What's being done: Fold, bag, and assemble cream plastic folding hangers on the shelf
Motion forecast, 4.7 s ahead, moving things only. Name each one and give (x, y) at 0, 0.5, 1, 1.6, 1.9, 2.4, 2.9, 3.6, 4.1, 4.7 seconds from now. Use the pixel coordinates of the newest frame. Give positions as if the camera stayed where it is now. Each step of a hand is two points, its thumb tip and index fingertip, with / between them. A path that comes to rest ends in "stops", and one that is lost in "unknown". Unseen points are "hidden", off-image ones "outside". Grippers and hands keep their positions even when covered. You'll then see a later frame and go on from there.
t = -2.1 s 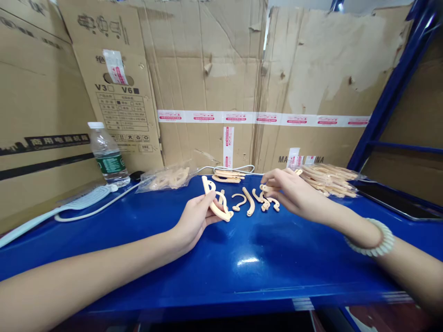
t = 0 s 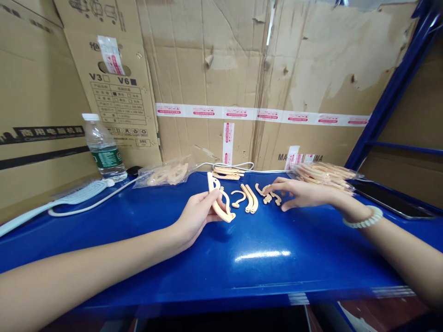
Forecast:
cream folding hanger half: (218, 203) (221, 204) (229, 212) (224, 204) (229, 204) (230, 218) (230, 217) (218, 228) (207, 222) (221, 219)
small cream hanger end piece: hidden hidden hidden hidden hidden hidden hidden (255, 223) (268, 188) hidden
left hand: (221, 189)/(223, 206) (226, 190)/(226, 205) (238, 202)/(237, 209) (231, 197)/(233, 203) (234, 204)/(237, 212) (236, 218)/(238, 208) (228, 211)/(230, 211) (234, 210)/(227, 217) (227, 191)/(224, 202) (221, 192)/(220, 194)
right hand: (282, 209)/(263, 195) (265, 198)/(257, 191) (250, 232)/(236, 227) (252, 224)/(244, 219) (256, 215)/(242, 206) (248, 211)/(245, 215) (245, 214)/(246, 229) (248, 226)/(253, 238) (271, 182)/(262, 186) (261, 203)/(246, 198)

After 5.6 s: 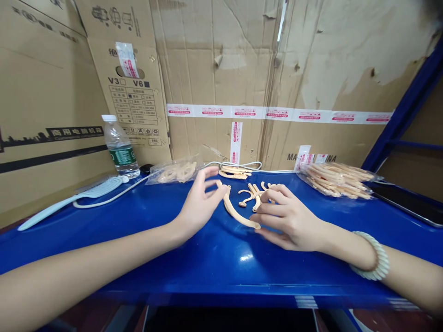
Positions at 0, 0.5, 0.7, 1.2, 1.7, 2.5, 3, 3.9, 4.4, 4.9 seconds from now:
cream folding hanger half: (235, 212) (231, 215) (229, 215) (227, 219) (220, 202) (227, 204) (227, 197) (225, 187) stops
cream hanger hook: hidden hidden hidden hidden (266, 190) (249, 194) (242, 196) stops
left hand: (225, 185)/(220, 170) (250, 229)/(245, 226) (250, 229)/(243, 229) (247, 230)/(237, 231) (235, 218)/(237, 209) (231, 213)/(232, 212) (234, 217)/(238, 219) (229, 203)/(234, 205) (228, 202)/(233, 203) (230, 179)/(232, 176)
right hand: (258, 229)/(252, 223) (255, 230)/(251, 226) (254, 231)/(251, 226) (254, 239)/(247, 232) (263, 199)/(257, 196) (251, 205)/(243, 201) (246, 204)/(241, 201) (261, 204)/(257, 197) (274, 198)/(271, 194) (279, 181)/(273, 175)

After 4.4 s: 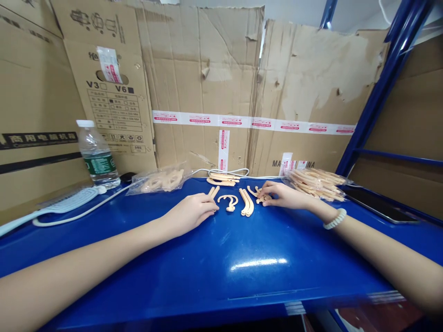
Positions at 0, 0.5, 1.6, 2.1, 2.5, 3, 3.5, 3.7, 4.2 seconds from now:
cream folding hanger: (223, 176) (223, 176) (227, 170) (235, 198) (235, 212) (228, 208) (226, 209) (224, 208) (225, 231)
left hand: (216, 211)/(221, 212) (218, 187)/(220, 184) (220, 176)/(221, 170) (230, 212)/(232, 199) (234, 208)/(236, 204) (219, 191)/(219, 189) (222, 194)/(224, 197) (221, 190)/(225, 191) (238, 220)/(225, 226)
right hand: (261, 205)/(258, 201) (265, 188)/(259, 182) (264, 184)/(260, 182) (251, 192)/(252, 199) (246, 209)/(248, 212) (257, 190)/(264, 199) (258, 188)/(257, 191) (259, 186)/(260, 190) (250, 199)/(251, 198)

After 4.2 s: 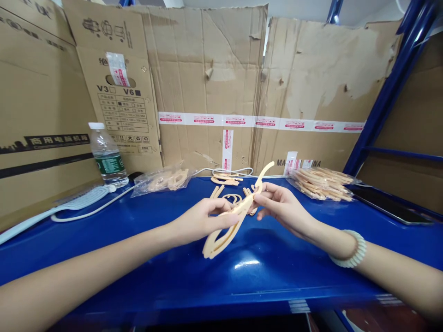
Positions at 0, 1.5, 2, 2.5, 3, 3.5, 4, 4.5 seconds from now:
cream folding hanger: (228, 229) (217, 255) (217, 255) (210, 225) (224, 229) (225, 225) (223, 217) (220, 214)
small cream hanger end piece: hidden hidden hidden (274, 166) (276, 190) (277, 196) stops
curved cream hanger arm: hidden hidden hidden hidden hidden hidden (259, 204) (277, 183)
left hand: (241, 218)/(229, 224) (239, 228)/(234, 245) (239, 230)/(236, 248) (232, 204)/(235, 205) (229, 205)/(238, 198) (229, 198)/(237, 203) (233, 197)/(228, 220) (228, 197)/(223, 217)
right hand: (253, 198)/(254, 197) (257, 234)/(248, 240) (255, 243)/(256, 253) (268, 180)/(263, 177) (266, 188)/(266, 188) (238, 246)/(236, 243) (244, 228)/(248, 237) (264, 193)/(260, 195)

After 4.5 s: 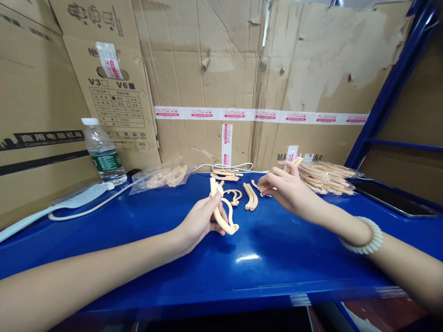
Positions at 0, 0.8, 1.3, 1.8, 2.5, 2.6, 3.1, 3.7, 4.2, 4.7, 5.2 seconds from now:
cream folding hanger: (219, 210) (220, 210) (227, 211) (226, 207) (221, 198) (222, 200) (225, 221) (223, 226) (205, 225) (215, 224) (219, 222)
curved cream hanger arm: (278, 177) (257, 196) stops
small cream hanger end piece: hidden hidden hidden hidden hidden hidden hidden hidden (271, 199) (276, 176) (268, 185)
left hand: (227, 192)/(222, 213) (225, 192)/(223, 208) (238, 206)/(238, 204) (236, 204)/(236, 203) (226, 198)/(233, 201) (225, 200)/(235, 195) (233, 218)/(237, 216) (228, 219)/(225, 227) (228, 197)/(229, 205) (221, 198)/(225, 196) (227, 204)/(231, 196)
right hand: (264, 187)/(260, 189) (260, 205)/(256, 208) (253, 224)/(237, 226) (253, 230)/(242, 232) (256, 196)/(251, 184) (255, 194)/(250, 186) (246, 216)/(246, 226) (245, 223)/(249, 233) (259, 186)/(262, 193) (276, 176)/(276, 180) (277, 184)/(267, 187)

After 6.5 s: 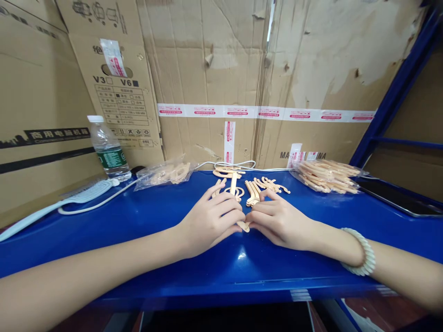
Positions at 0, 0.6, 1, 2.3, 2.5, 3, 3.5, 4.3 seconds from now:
cream folding hanger: (228, 212) (226, 211) (216, 194) (213, 190) (213, 188) stops
cream hanger hook: hidden hidden (253, 202) (234, 191) (234, 190) (232, 185) stops
left hand: (242, 226)/(243, 222) (233, 223)/(235, 234) (231, 212)/(231, 219) (220, 202)/(224, 200) stops
right hand: (252, 220)/(249, 226) (250, 227)/(248, 235) (252, 208)/(250, 210) (238, 190)/(229, 195) (235, 197)/(225, 194) (237, 195)/(235, 183) (252, 194)/(249, 187) (274, 194)/(264, 190)

